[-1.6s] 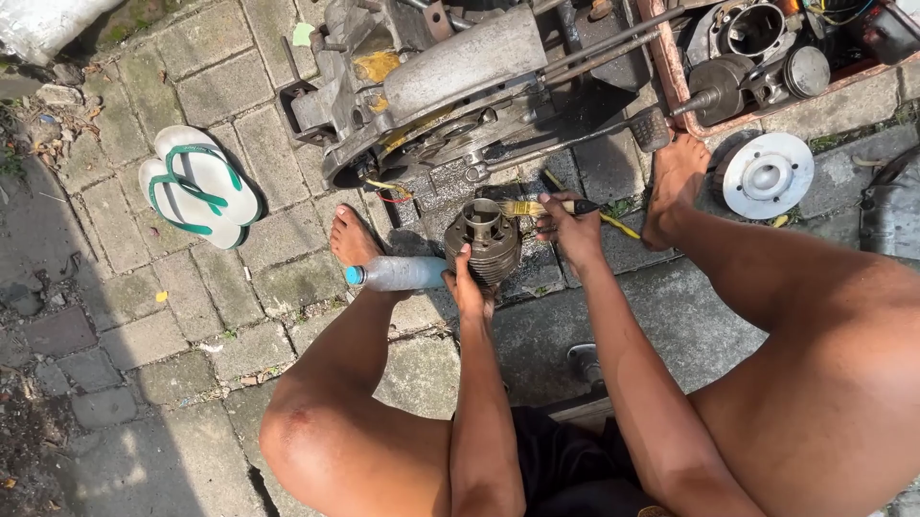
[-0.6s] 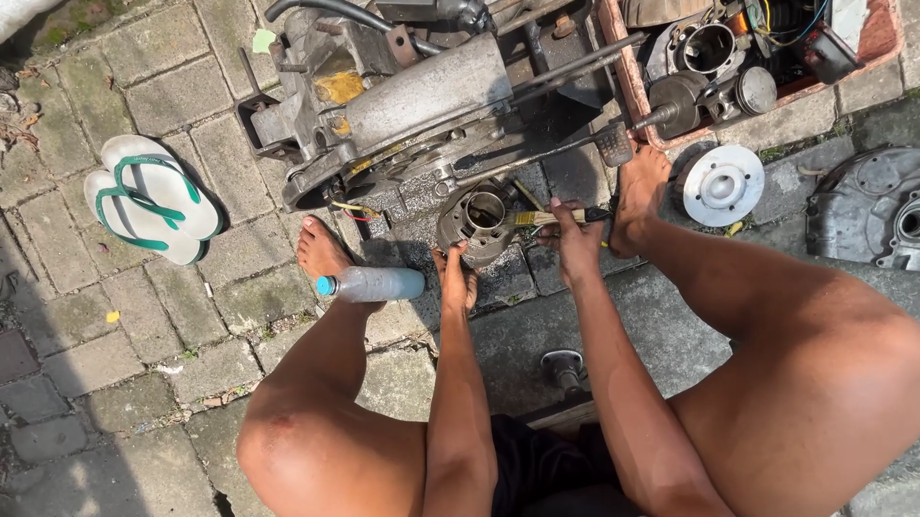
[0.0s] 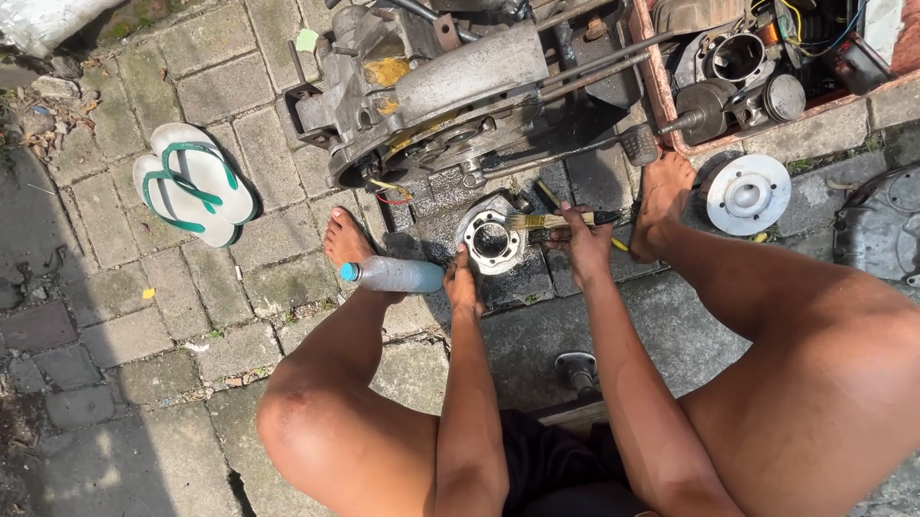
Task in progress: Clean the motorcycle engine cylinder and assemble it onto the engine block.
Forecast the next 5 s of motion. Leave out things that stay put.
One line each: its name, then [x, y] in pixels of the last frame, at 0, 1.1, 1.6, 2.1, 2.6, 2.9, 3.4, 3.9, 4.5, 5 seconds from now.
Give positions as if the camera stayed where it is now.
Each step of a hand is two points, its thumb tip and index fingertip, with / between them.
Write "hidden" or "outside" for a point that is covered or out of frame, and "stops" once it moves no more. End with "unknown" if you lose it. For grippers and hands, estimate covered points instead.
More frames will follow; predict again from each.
paintbrush with black handle: [558, 220] [443, 247] [465, 225] [555, 203] [548, 217] [532, 219] [522, 208] [542, 218] [545, 256] [550, 258]
plastic bottle with blue cap: [395, 274] [392, 278] [408, 260] [457, 267] [496, 307] [497, 301] [478, 301] [500, 319] stops
left hand: [461, 250]/[464, 257] [372, 259]/[321, 275] [330, 227]/[326, 229] [479, 271]/[448, 243] [524, 280]/[511, 288] [522, 272]/[504, 273] [494, 292]/[472, 268] [524, 308]/[497, 294] [525, 301]/[501, 296] [522, 311]/[496, 299]
right hand: [565, 204]/[561, 218] [439, 231]/[443, 239] [465, 209]/[469, 217] [562, 185]/[561, 195] [544, 205]/[547, 210] [526, 216]/[526, 212] [519, 212]/[513, 202] [539, 217]/[535, 211] [541, 256]/[541, 253] [546, 256]/[545, 257]

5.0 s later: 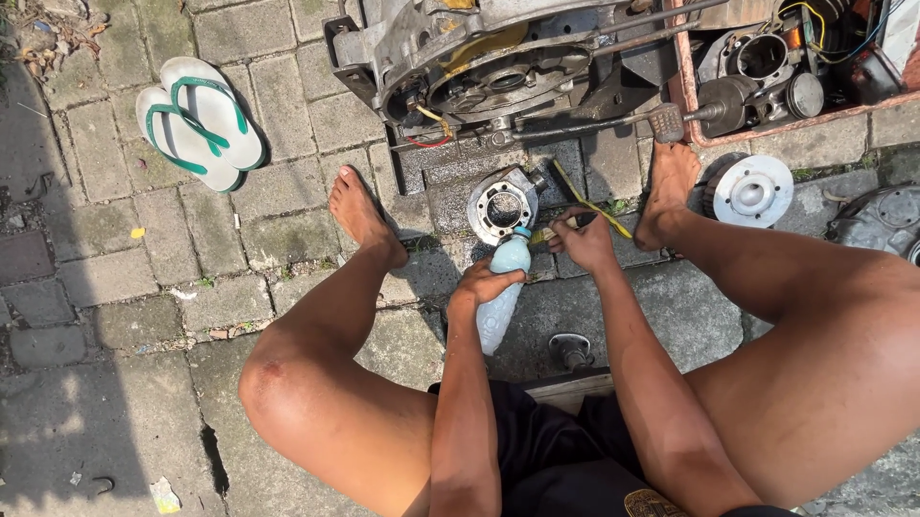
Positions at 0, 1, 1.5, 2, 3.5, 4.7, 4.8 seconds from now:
paintbrush with black handle: [558, 228] [550, 233] [502, 228] [481, 220] [494, 168] [509, 164] [509, 172]
plastic bottle with blue cap: [502, 290] [475, 296] [456, 286] [463, 288] [438, 256] [442, 247] [446, 247]
left hand: [526, 276]/[499, 267] [500, 285]/[472, 274] [474, 272]/[446, 260] [481, 283]/[451, 270] [469, 252]/[437, 232] [475, 244]/[444, 229] [477, 245]/[447, 229]
right hand: [554, 226]/[553, 227] [550, 229]/[550, 234] [501, 227]/[499, 225] [482, 229]/[481, 231] [492, 170]/[489, 165] [512, 173]/[507, 164] [511, 181]/[507, 173]

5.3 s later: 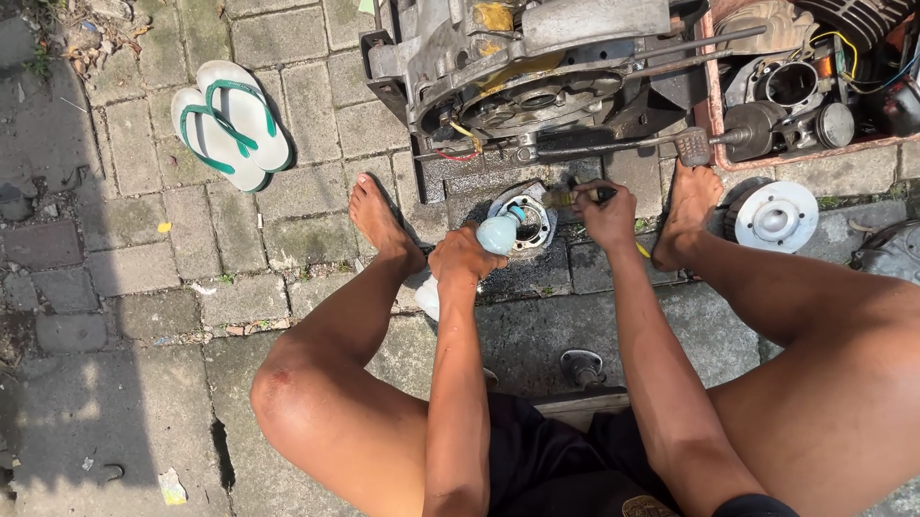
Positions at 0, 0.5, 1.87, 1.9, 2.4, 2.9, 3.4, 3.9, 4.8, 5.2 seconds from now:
paintbrush with black handle: [581, 195] [559, 202] [578, 209] [581, 207] [573, 189] [562, 209] [558, 253] [562, 232] [581, 205] [581, 205]
plastic bottle with blue cap: [471, 260] [482, 264] [502, 275] [503, 275] [499, 273] [497, 278] [492, 286] [481, 283] [454, 227] [449, 223]
left hand: [505, 263]/[477, 236] [509, 273]/[481, 247] [539, 275]/[505, 258] [538, 276]/[505, 260] [536, 272]/[499, 253] [530, 282]/[502, 253] [518, 294]/[494, 262] [502, 284]/[479, 258] [475, 239]/[435, 223] [475, 242]/[486, 254]
right hand: [581, 198]/[571, 191] [558, 207]/[550, 200] [567, 216]/[568, 213] [569, 220]/[571, 216] [575, 194]/[570, 189] [565, 218]/[557, 214] [559, 252]/[557, 251] [559, 229]/[558, 235] [531, 226]/[535, 212] [514, 252]/[519, 244]

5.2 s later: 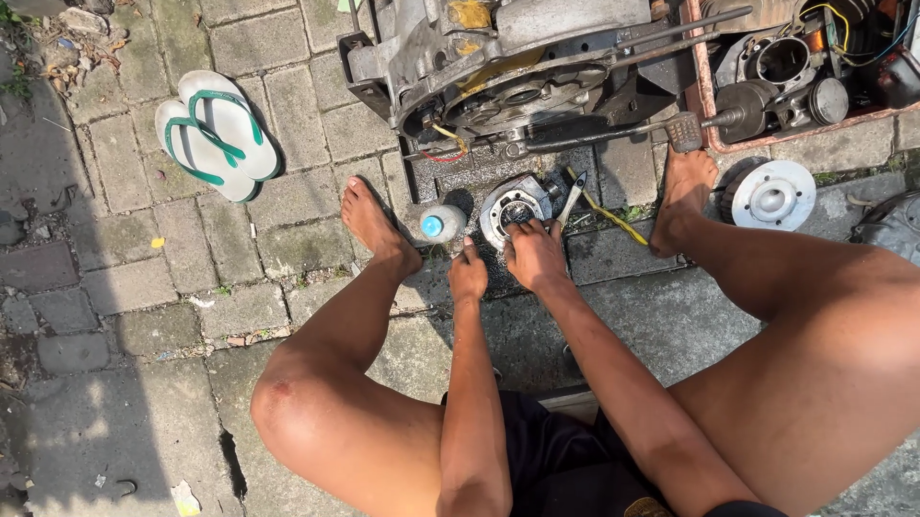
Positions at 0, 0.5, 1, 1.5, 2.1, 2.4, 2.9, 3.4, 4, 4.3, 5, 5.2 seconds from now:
finned metal engine cylinder: [515, 214] [513, 213] [514, 214] [512, 216] [522, 198] [525, 198] [508, 205] [513, 221] [507, 246] [511, 256] [523, 226] [521, 232]
left hand: [466, 241]/[479, 251] [490, 242]/[465, 217] [501, 229]/[485, 225] [507, 232]/[478, 228] [504, 229]/[492, 212] [500, 220]/[499, 204] [482, 221]/[474, 227] [483, 233]/[475, 232] [476, 244]/[463, 257] [483, 240]/[473, 266] [500, 223]/[501, 234] [497, 227]/[501, 241]
right hand: [507, 247]/[511, 239] [507, 237]/[518, 199] [506, 237]/[518, 191] [522, 215]/[551, 175] [524, 217]/[549, 182] [526, 214]/[556, 184] [505, 234]/[508, 224] [525, 203]/[532, 215] [510, 229]/[520, 245] [515, 226]/[523, 250] [527, 211]/[549, 220] [526, 206]/[531, 224]

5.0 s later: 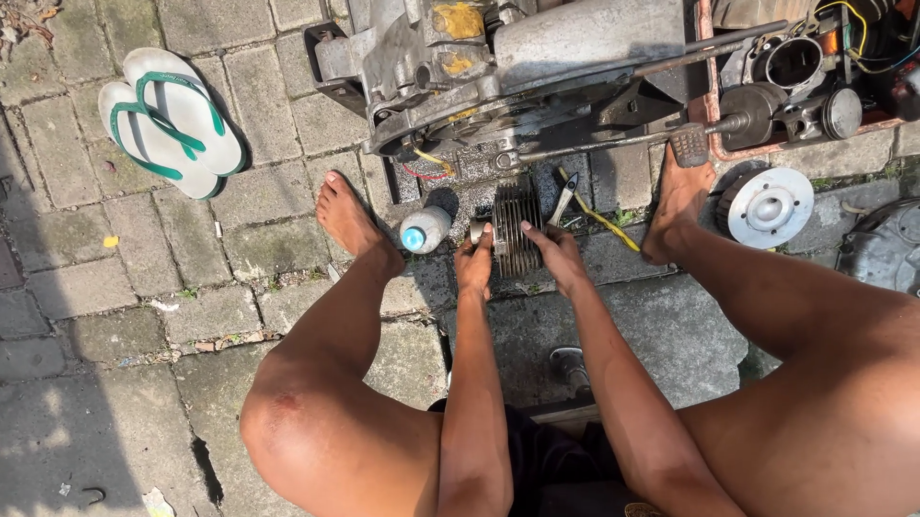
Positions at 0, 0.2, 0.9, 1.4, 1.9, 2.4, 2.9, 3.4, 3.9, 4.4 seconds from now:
finned metal engine cylinder: [513, 231] [511, 236] [510, 238] [511, 239] [511, 240] [512, 236] [513, 236] [513, 235] [523, 217] [530, 213]
left hand: [489, 230]/[490, 240] [486, 233]/[490, 247] [487, 233]/[487, 246] [482, 233]/[485, 249] [483, 232]/[485, 246] [483, 231]/[484, 244] [486, 230]/[487, 244] [485, 229]/[485, 242] [490, 213]/[479, 220] [511, 212]/[493, 218]
right hand: [520, 221]/[542, 227] [518, 215]/[523, 231] [520, 217]/[528, 235] [571, 201]/[560, 218] [537, 218]/[536, 225] [552, 180]/[545, 205] [533, 202]/[547, 219] [558, 206]/[543, 224] [499, 231]/[520, 233] [502, 237]/[518, 241]

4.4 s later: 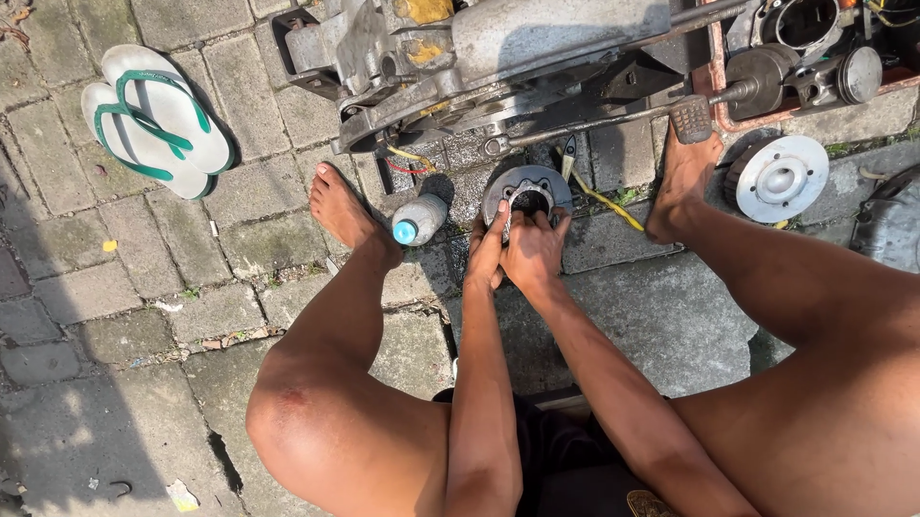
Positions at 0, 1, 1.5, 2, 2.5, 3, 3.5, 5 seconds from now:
finned metal engine cylinder: [526, 201] [514, 217] [517, 215] [515, 215] [515, 215] [514, 220] [516, 223] [517, 229]
left hand: [505, 203]/[489, 208] [489, 203]/[472, 216] [489, 203]/[477, 213] [465, 198]/[481, 181] [488, 210]/[481, 209] [462, 215]/[467, 219] [487, 219]/[484, 232] [483, 233]/[479, 231]
right hand: [499, 227]/[515, 231] [486, 192]/[517, 173] [562, 175]/[557, 180] [563, 177]/[549, 187] [537, 187]/[542, 182] [558, 184]/[544, 197] [550, 193]/[543, 204] [556, 209]/[547, 207]

